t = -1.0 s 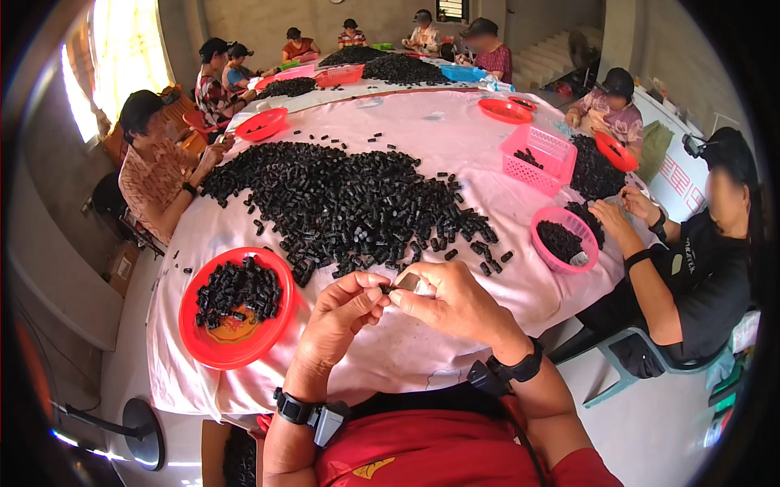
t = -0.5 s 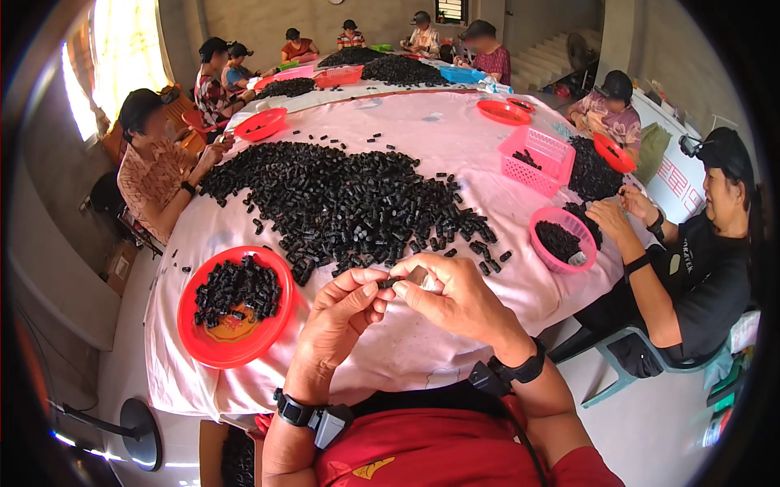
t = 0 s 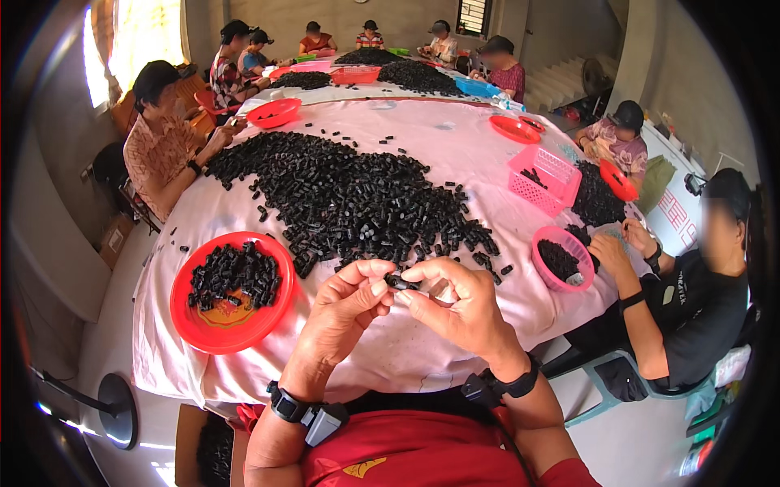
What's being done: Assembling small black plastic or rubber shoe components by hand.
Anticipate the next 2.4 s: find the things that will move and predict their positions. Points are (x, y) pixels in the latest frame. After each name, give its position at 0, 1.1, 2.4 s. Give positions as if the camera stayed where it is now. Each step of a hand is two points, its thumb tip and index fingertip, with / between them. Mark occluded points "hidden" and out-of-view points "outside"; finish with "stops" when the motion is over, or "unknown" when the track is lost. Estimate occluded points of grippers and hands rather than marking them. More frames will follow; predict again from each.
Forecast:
left hand: (378, 280)/(388, 266) (380, 288)/(393, 278) (386, 292)/(405, 279)

